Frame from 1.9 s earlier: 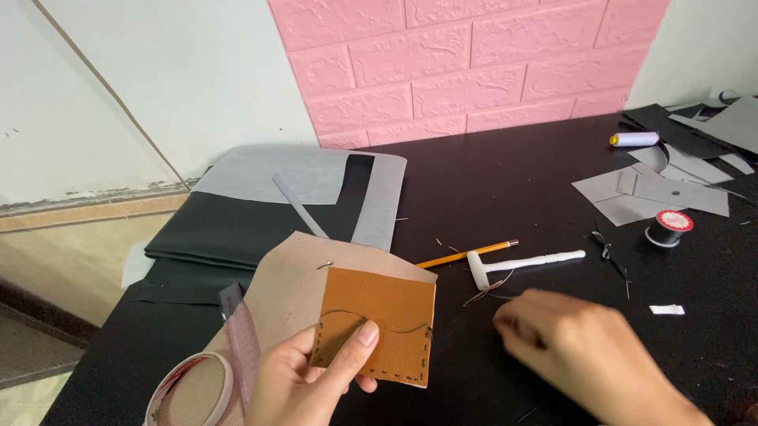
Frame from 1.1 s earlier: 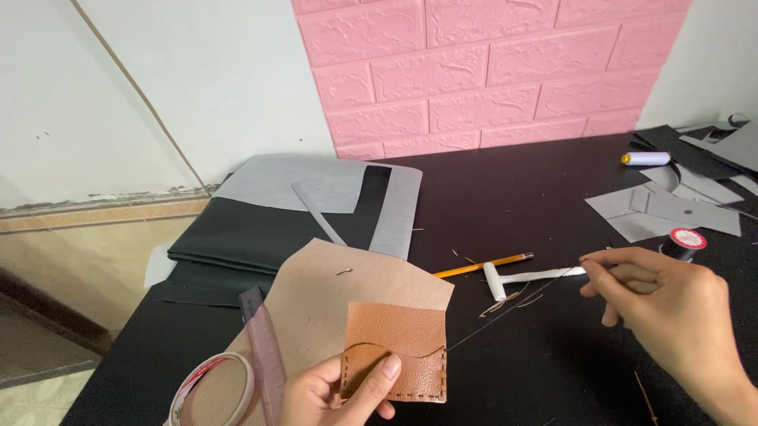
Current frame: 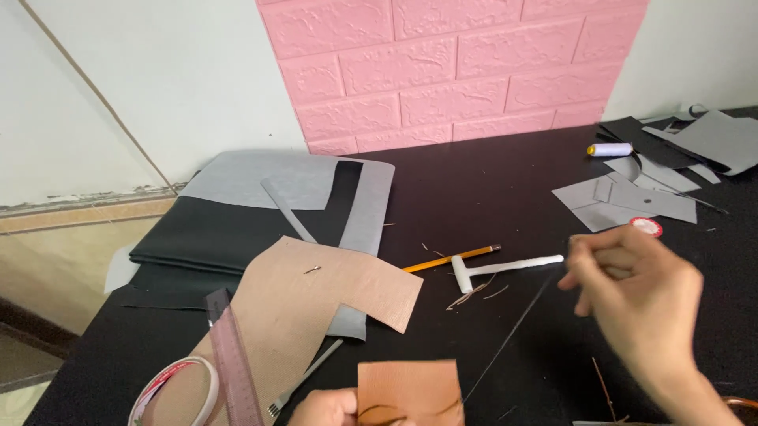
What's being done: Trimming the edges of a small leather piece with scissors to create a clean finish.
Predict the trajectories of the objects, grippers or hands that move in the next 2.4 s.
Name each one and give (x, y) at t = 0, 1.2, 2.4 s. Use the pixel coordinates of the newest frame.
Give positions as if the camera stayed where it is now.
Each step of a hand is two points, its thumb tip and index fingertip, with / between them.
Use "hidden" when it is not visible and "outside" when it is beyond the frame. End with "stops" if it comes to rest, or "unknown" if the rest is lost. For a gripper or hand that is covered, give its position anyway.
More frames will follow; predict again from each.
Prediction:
brown stitched leather card holder: hidden (415, 411) (397, 400)
dark sewing thread: (515, 329) (463, 398) (440, 389)
right hand: (576, 248)/(571, 256) (521, 295)/(501, 255) (459, 382)/(453, 388)

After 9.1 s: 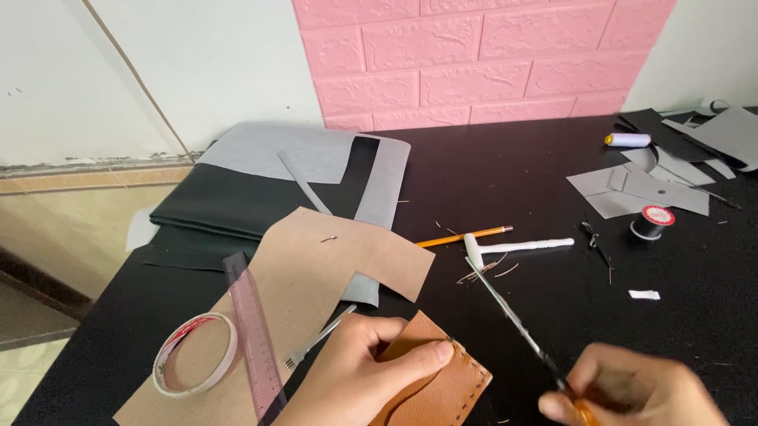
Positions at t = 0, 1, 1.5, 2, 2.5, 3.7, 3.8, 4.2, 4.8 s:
brown stitched leather card holder: (434, 377) (424, 352) (438, 354) (435, 360) (438, 353) (417, 284) (415, 283) (413, 285) (435, 316)
orange-handled scissors: (545, 360) (576, 302) stops
left hand: (450, 348)/(466, 359) (440, 312)/(432, 346) (442, 332)/(444, 326) (433, 332)/(439, 331) (438, 353)/(444, 335) (389, 315)/(386, 308) (386, 314)/(384, 306) (383, 320)/(375, 306) (398, 343)/(396, 325)
right hand: (539, 403)/(588, 414) (439, 335)/(431, 335) (452, 325)/(438, 317) (446, 328)/(434, 322) (459, 317)/(443, 311) (472, 305)/(467, 306) (470, 306)/(467, 311) (464, 315)/(459, 294) (470, 301)/(465, 324)

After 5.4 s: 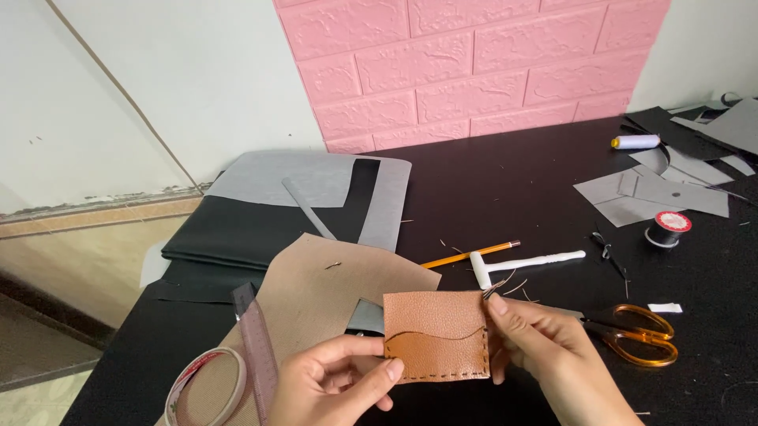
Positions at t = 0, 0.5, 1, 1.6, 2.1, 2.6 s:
brown stitched leather card holder: (436, 337) (429, 327) (397, 331) (362, 342) (365, 338) (353, 337)
orange-handled scissors: (589, 322) (589, 322) (589, 322) (576, 311) (590, 307) (620, 237)
left hand: (399, 368)/(398, 352) (388, 349)/(389, 325) (397, 338)/(348, 358) (372, 351)/(357, 321) (373, 342)/(365, 317) (362, 340)/(358, 315)
right hand: (493, 303)/(463, 332) (460, 344)/(454, 352) (553, 315)/(541, 296) (656, 338)/(627, 307) (652, 326)/(650, 327) (629, 291)/(634, 291)

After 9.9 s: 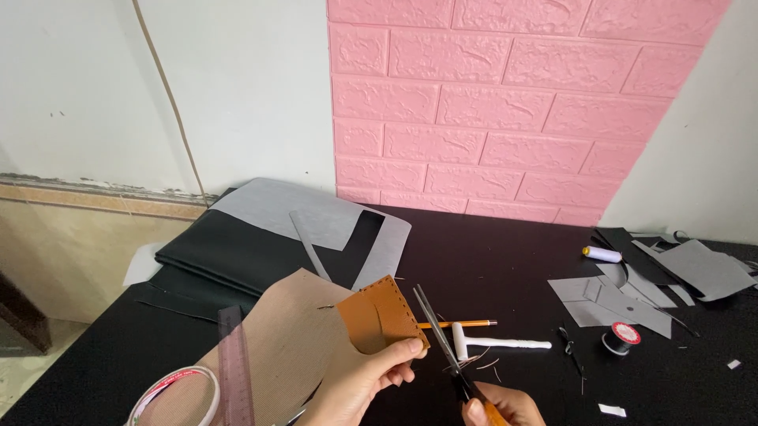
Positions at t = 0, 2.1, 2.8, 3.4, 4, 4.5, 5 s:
left hand: (419, 341)/(415, 338) (418, 340)/(414, 337) (424, 339)/(424, 340) (416, 330)/(418, 334) (420, 333)/(419, 338) (420, 335)/(420, 337) (411, 328)/(411, 326)
right hand: (462, 399)/outside (451, 405)/outside (465, 409)/outside (457, 409)/outside (451, 404)/outside (444, 405)/outside unknown

